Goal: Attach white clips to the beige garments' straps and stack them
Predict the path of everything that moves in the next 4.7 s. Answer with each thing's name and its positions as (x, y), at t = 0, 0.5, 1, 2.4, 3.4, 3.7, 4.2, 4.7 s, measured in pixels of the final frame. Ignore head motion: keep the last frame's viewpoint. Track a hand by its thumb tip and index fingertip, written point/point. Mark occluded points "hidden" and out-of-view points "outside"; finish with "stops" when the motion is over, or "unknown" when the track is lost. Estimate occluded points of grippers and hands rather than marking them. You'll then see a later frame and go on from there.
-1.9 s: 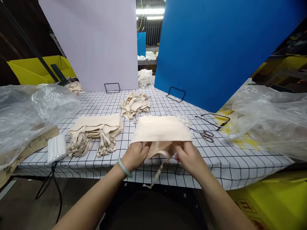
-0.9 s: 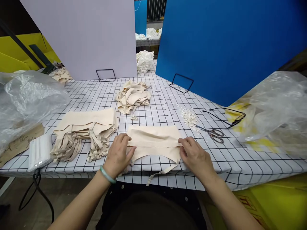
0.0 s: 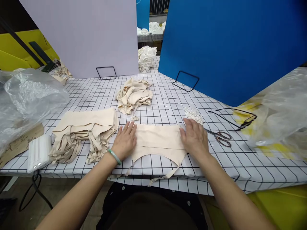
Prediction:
beige strapped garment: (158, 141) (157, 143) (153, 148) (151, 149) (153, 141) (153, 140) (153, 140) (154, 147)
left hand: (135, 137)/(137, 126) (127, 176)/(129, 180) (125, 171)/(135, 167) (137, 156)/(137, 158) (141, 145)/(144, 148) (141, 145)/(143, 149) (141, 145)/(143, 149) (148, 148)/(152, 136)
right hand: (181, 128)/(181, 120) (144, 162)/(137, 159) (134, 173)/(130, 172) (134, 160)/(135, 171) (146, 148)/(145, 154) (146, 147)/(145, 152) (143, 149)/(142, 155) (139, 176)/(135, 185)

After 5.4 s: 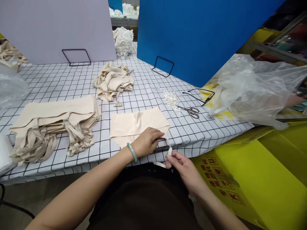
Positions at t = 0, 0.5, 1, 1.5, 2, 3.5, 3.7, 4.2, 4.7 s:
beige strapped garment: (138, 126) (138, 124) (139, 123) (140, 122) (140, 122) (138, 121) stops
left hand: (158, 141)/(167, 136) (181, 138)/(180, 140) (175, 140)/(176, 143) (176, 132)/(178, 126) (174, 132)/(166, 130) (149, 126)/(151, 130) (148, 124)/(151, 127) stops
right hand: (166, 153)/(165, 158) (190, 123)/(189, 125) (176, 124)/(173, 131) (183, 117)/(179, 119) (169, 137)/(168, 138) (153, 128)/(156, 133) (150, 126)/(152, 131) (150, 124)/(150, 127) (152, 125)/(152, 125)

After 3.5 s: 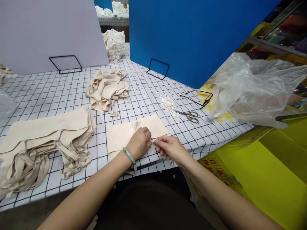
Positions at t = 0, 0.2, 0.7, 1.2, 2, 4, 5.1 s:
beige strapped garment: (136, 133) (137, 132) (136, 131) (136, 131) (140, 137) (31, 144) (49, 133)
left hand: (148, 137)/(151, 141) (147, 135)/(150, 139) (147, 135)/(149, 138) (147, 134)/(150, 138) (118, 132)/(122, 126) outside (26, 133)/(21, 122)
right hand: (152, 141)/(156, 145) (149, 138)/(151, 143) (149, 136)/(150, 140) (151, 136)/(152, 138) (173, 154)/(170, 151) (57, 119)/(70, 119) (69, 122)/(71, 114)

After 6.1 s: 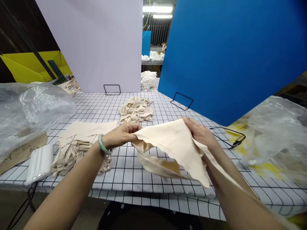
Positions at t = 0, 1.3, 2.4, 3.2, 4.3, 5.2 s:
beige strapped garment: (170, 144) (158, 161) (172, 146) (153, 150) (156, 152) (153, 154)
left hand: (139, 140)/(143, 136) (153, 169)/(152, 167) (194, 175)/(185, 162) (141, 166)/(144, 163) (129, 153)/(131, 151) (127, 142)/(126, 142)
right hand: (179, 119)/(179, 122) (176, 182)/(173, 179) unknown

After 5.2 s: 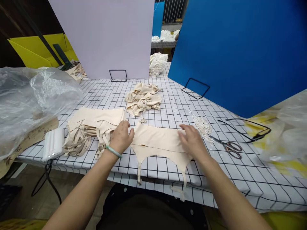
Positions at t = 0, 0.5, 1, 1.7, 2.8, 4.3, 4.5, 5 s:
left hand: (132, 129)/(132, 129) (138, 135)/(144, 125) (182, 172)/(190, 172) (185, 174)/(188, 180) (163, 144)/(167, 147) (175, 143)/(179, 134) (175, 143)/(179, 134) (140, 133)/(145, 128)
right hand: (178, 132)/(177, 126) (194, 149)/(195, 151) (192, 184)/(188, 187) (212, 139)/(204, 142) (171, 147)/(172, 154) (179, 182)/(176, 175) (185, 182)/(180, 173) (168, 157)/(167, 151)

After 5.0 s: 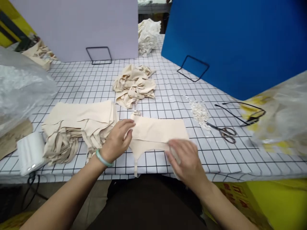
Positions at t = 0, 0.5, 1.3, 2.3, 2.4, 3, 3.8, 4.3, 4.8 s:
beige strapped garment: (157, 134) (158, 141) (155, 140) (157, 137) (158, 137) (157, 135) stops
left hand: (134, 132)/(140, 126) (131, 169)/(140, 165) (136, 170)/(140, 170) (138, 141)/(143, 142) (139, 138)/(143, 141) (140, 135)/(142, 138) stops
right hand: (166, 155)/(164, 147) (137, 191)/(136, 195) (134, 134)/(134, 136) (146, 147)/(143, 154) (145, 146)/(142, 152) (144, 138)/(141, 141) stops

